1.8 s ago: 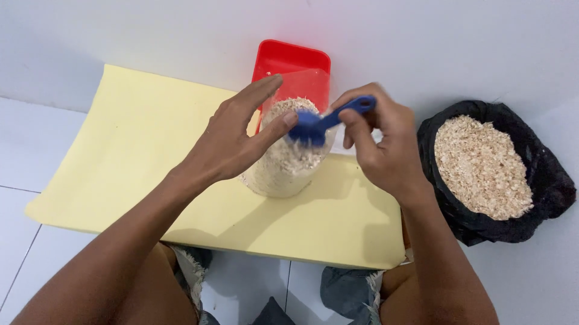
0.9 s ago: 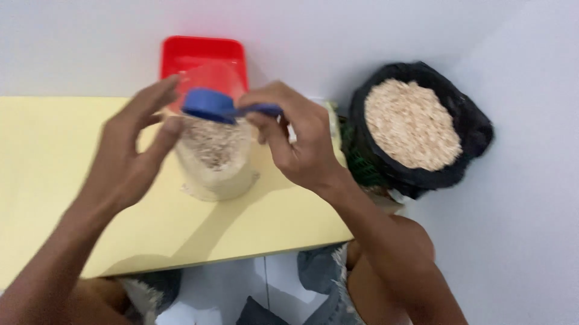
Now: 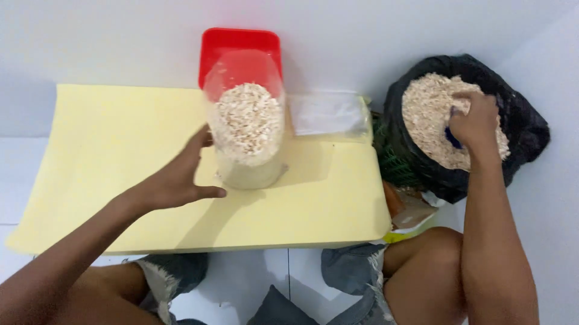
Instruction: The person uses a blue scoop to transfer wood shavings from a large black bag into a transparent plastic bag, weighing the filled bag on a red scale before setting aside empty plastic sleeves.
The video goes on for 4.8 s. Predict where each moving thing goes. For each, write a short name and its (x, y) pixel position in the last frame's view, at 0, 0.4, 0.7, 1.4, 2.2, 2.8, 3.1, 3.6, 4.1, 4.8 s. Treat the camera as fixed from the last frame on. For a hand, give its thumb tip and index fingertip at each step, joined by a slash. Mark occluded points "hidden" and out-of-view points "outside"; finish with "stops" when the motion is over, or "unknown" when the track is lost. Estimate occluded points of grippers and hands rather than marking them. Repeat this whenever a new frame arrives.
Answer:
blue plastic scoop: (453, 135) (438, 138) stops
clear plastic bag of wood shavings: (247, 131) (216, 139) (202, 130) (186, 143) (189, 134) (177, 131) (197, 137) (200, 138) (194, 137) (194, 144)
left hand: (221, 197)/(212, 124) (236, 193)/(221, 131) (243, 184)/(222, 125) (244, 185)/(218, 113) (237, 185)/(216, 118) (234, 182)/(215, 116) (234, 184)/(219, 123) (237, 183)/(218, 115) (236, 181)/(219, 119) (236, 182)/(212, 109)
right hand: (457, 113)/(456, 99) (251, 201)/(275, 129) (251, 184)/(265, 128) (247, 191)/(267, 118) (249, 187)/(266, 123) (252, 181)/(267, 114) (255, 186)/(265, 124) (256, 185)/(266, 126) (252, 185)/(262, 123) (255, 192)/(263, 124)

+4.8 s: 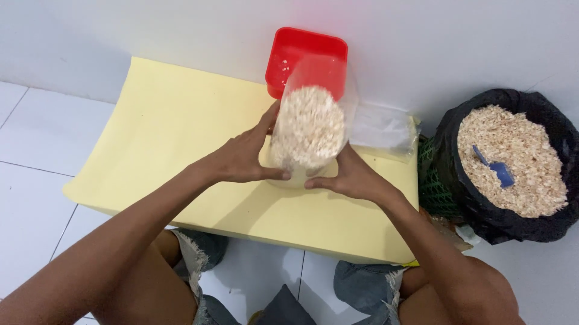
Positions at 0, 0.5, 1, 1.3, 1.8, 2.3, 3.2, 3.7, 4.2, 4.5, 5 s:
blue plastic scoop: (496, 168) (496, 168) (496, 168) (496, 168) (496, 168) (496, 168) (496, 168) (496, 168) (496, 168) (496, 168) (475, 144)
clear plastic bag of wood shavings: (308, 129) (303, 122) outside outside outside outside outside (354, 125) (306, 123) (315, 122) (315, 122)
left hand: (291, 175)/(279, 102) (276, 177)/(267, 144) (323, 19)/outside (310, 41)/outside (314, 54)/outside (316, 58)/(274, 0) (344, 28)/outside (308, 184)/(314, 107) (281, 171)/(287, 127) (266, 185)/(260, 156) (401, 214)/(414, 178)
right hand: (306, 188)/(323, 125) (315, 179)/(323, 135) (357, 15)/outside (345, 22)/outside (346, 39)/(354, 2) (347, 53)/outside (351, 23)/outside (353, 187)/(355, 130) (304, 178)/(320, 114) (338, 179)/(353, 122) (472, 155)/(475, 144)

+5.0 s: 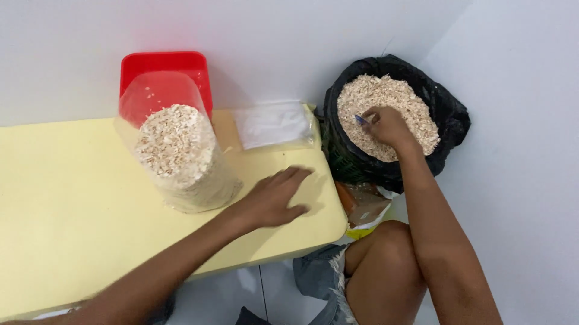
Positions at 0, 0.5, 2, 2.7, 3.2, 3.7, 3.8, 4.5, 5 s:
blue plastic scoop: (361, 120) (408, 105) (391, 115) (397, 104) (346, 58) (58, 113) (7, 140) (177, 62) (374, 118)
clear plastic bag of wood shavings: (179, 152) (179, 152) (179, 152) (179, 152) (179, 152) (179, 171) (179, 172) (187, 160) (187, 160)
left hand: (303, 209)/(309, 171) (346, 186)/(363, 137) (345, 190)/(363, 138) (348, 188)/(364, 137) (252, 97)/(237, 59) (127, 138)/(114, 109) (127, 137)/(115, 107) (117, 135)/(89, 90) (333, 204)/(344, 158)
right hand: (363, 130)/(363, 119) (415, 98)/(413, 99) (419, 114)/(409, 115) (424, 110)/(413, 108) (390, 61)/(377, 54) (188, 63)/(181, 59) (173, 90)/(161, 87) (264, 26)/(258, 22) (394, 100)/(391, 103)

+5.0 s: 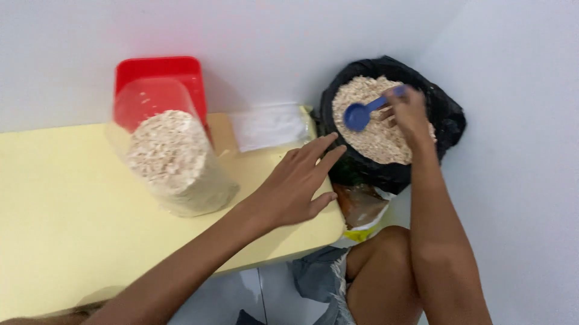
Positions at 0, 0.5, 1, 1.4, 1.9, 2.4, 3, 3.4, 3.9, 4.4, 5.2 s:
blue plastic scoop: (369, 109) (388, 98) (386, 111) (387, 112) (387, 112) (395, 96) (255, 50) (175, 89) (146, 91) (142, 99) (150, 107)
left hand: (330, 196)/(340, 149) (339, 189)/(352, 139) (337, 191)/(351, 142) (337, 192)/(351, 143) (337, 193)/(351, 142) (339, 187)/(353, 139) (128, 117)/(117, 94) (141, 126)/(146, 111) (131, 129)/(127, 103) (112, 124)/(123, 99) (108, 124)/(119, 99)
right hand: (388, 92)/(384, 95) (396, 95)/(388, 94) (414, 107)/(403, 109) (417, 106)/(407, 109) (415, 108)/(405, 109) (425, 93)/(415, 93) (297, 31)/(285, 34) (184, 52)/(180, 52) (149, 67)/(142, 70) (153, 72)/(137, 70) (156, 76)/(147, 84)

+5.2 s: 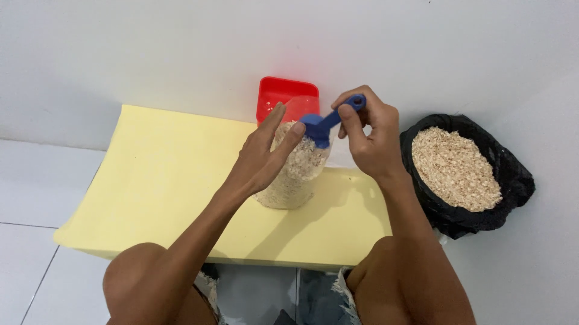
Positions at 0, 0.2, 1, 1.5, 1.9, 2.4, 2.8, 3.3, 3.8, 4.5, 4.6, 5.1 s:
blue plastic scoop: (328, 122) (318, 115) (335, 108) (470, 107) (464, 151) (457, 157) (466, 157) (475, 147) (399, 81) (321, 124) (321, 125) (315, 130)
clear plastic bag of wood shavings: (295, 167) (297, 166) (293, 154) (293, 154) (293, 154) (293, 154) (293, 154) (293, 154) (293, 154) (290, 165) stops
left hand: (303, 127)/(284, 111) (301, 127)/(283, 111) (301, 150)/(274, 96) (440, 246)/(486, 224) (440, 225)/(448, 183) (429, 225)/(444, 184) (428, 225)/(442, 182) (433, 237)/(441, 188) (310, 116)/(309, 103) (293, 130)/(280, 109) stops
right hand: (343, 103)/(333, 106) (329, 103)/(322, 106) (344, 110)/(339, 99) (505, 109)/(492, 103) (474, 141)/(469, 142) (473, 151)/(463, 152) (496, 166)/(481, 163) (511, 154)/(493, 151) (442, 77)/(425, 72) (339, 107)/(334, 107) (338, 110)/(333, 108) (334, 116)/(326, 114)

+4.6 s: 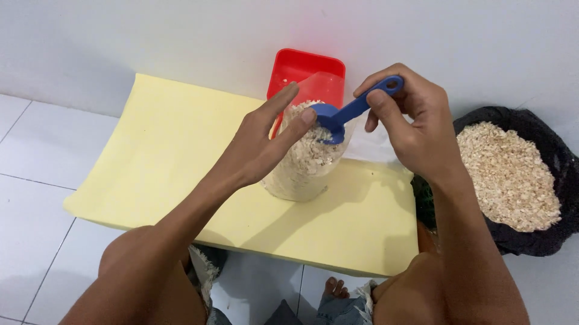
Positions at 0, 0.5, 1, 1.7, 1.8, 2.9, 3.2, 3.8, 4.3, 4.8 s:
blue plastic scoop: (344, 116) (336, 121) (350, 113) (349, 101) (355, 96) (529, 164) (498, 167) (501, 169) (503, 169) (514, 142)
clear plastic bag of wood shavings: (304, 155) (304, 156) (302, 154) (304, 153) (304, 150) (314, 144) stops
left hand: (310, 118)/(297, 92) (308, 118)/(295, 90) (308, 115)/(295, 90) (306, 115)/(294, 91) (306, 117)/(294, 89) (437, 232)/(477, 194) (434, 232)/(478, 193) (430, 232)/(475, 194) (431, 231)/(473, 192) (455, 222)/(497, 189)
right hand: (368, 98)/(362, 95) (362, 105)/(353, 102) (373, 99)/(368, 95) (363, 105)/(358, 93) (373, 102)/(368, 87) (544, 161)/(539, 159) (516, 160)/(503, 161) (546, 177)/(527, 174) (548, 176)/(531, 173) (554, 154)/(540, 151)

